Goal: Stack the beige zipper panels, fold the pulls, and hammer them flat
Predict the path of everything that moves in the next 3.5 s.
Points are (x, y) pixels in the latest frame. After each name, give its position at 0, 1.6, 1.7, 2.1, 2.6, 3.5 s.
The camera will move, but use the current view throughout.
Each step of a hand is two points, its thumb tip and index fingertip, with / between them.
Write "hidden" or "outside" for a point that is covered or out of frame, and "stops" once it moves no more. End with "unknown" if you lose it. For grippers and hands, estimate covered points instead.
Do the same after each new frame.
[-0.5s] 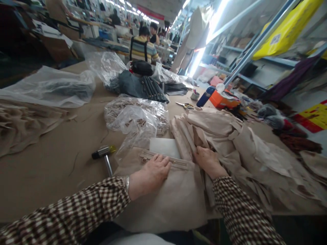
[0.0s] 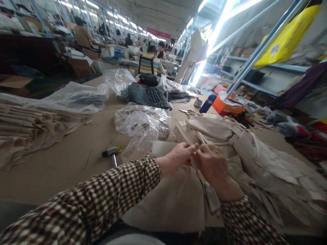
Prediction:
beige zipper panel: (200, 167) (159, 194) (157, 189) (167, 181) stops
beige zipper panel: hidden hidden hidden hidden (251, 156) (243, 149)
right hand: (195, 153)/(196, 155) (183, 170)/(186, 175) (182, 171)/(184, 174) (191, 161)/(192, 161) (259, 150)/(265, 148) (248, 147)/(248, 151)

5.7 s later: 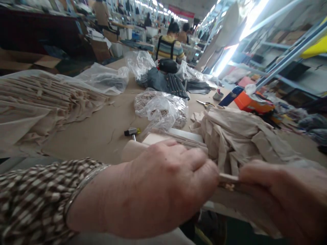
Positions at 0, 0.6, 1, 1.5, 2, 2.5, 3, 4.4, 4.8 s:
beige zipper panel: (215, 197) (176, 174) (176, 175) (176, 175) (176, 175) (176, 175) hidden hidden hidden
beige zipper panel: hidden hidden hidden (283, 159) (297, 142) (194, 200) (178, 190) (173, 178) (173, 178)
left hand: (194, 181)/(204, 184) (177, 145)/(172, 146) (178, 155)/(183, 154) (175, 155)/(182, 154) (210, 162)/(212, 165) (197, 169)/(196, 177) (176, 156)/(171, 158) (176, 156)/(180, 157) (175, 157)/(180, 158)

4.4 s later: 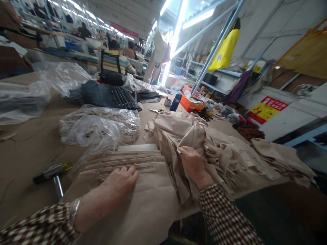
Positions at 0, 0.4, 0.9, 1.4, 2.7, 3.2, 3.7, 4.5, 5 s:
beige zipper panel: hidden hidden hidden (159, 125) outside (134, 240) (122, 221) stops
beige zipper panel: hidden hidden hidden hidden hidden hidden (176, 148) (181, 159) (181, 151)
left hand: (127, 180)/(135, 178) (128, 181)/(135, 179) (134, 181)/(135, 180) (137, 174)/(135, 174) unknown
right hand: (180, 152)/(177, 149) (177, 171)/(172, 163) (196, 128)/(195, 124) (165, 109)/(168, 112) (145, 170)/(137, 171) (164, 240)/(167, 243) (150, 169)/(153, 172) (188, 154)/(190, 151) (192, 124)/(192, 131)

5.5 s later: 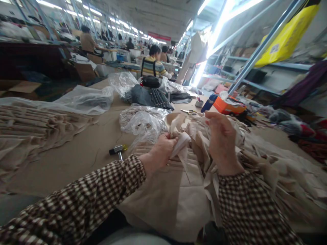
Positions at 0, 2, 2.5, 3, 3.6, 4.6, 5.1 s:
beige zipper panel: (186, 146) (202, 174) (214, 157) (174, 238) (164, 197) stops
beige zipper panel: hidden hidden hidden hidden (224, 165) (224, 165) (252, 193)
left hand: (182, 139)/(182, 137) (182, 148)/(177, 146) (189, 133)/(186, 136) (179, 197)/(165, 195) (162, 166)/(157, 166) (170, 184)/(174, 168) (186, 179)/(191, 175)

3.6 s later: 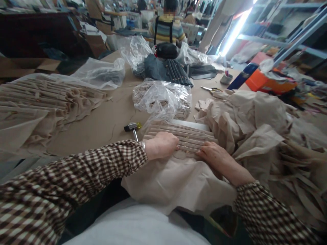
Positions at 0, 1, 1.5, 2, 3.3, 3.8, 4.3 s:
beige zipper panel: (255, 150) (255, 150) (312, 198) outside (192, 175) (190, 173) (190, 173)
left hand: (178, 148)/(173, 146) (185, 166)/(190, 151) (210, 165)/(215, 162) (212, 209)/(215, 208) (181, 152)/(183, 153) (184, 166)/(192, 160) (181, 166)/(191, 160)
right hand: (198, 153)/(202, 157) (235, 177)/(239, 174) outside (297, 225)/(267, 195) (198, 146)/(201, 147) (268, 174)/(258, 156) outside

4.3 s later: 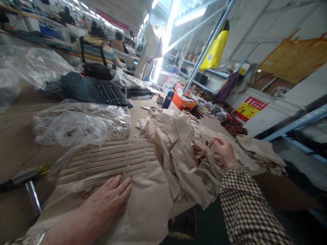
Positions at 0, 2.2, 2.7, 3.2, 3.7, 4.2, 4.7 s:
beige zipper panel: (209, 153) (144, 210) (126, 182) outside (126, 229) (119, 231) (116, 211)
left hand: (119, 202)/(132, 187) (146, 159)/(152, 153) (126, 147)/(127, 147) (83, 243)/outside (103, 184)/(86, 196) (106, 189)/(113, 187) (108, 229)/(128, 192)
right hand: (212, 141)/(210, 140) (129, 142)/(125, 135) (151, 157)/(148, 148) (167, 212)/(152, 183) (141, 175)/(149, 179) (137, 176)/(145, 176) (157, 227)/(160, 228)

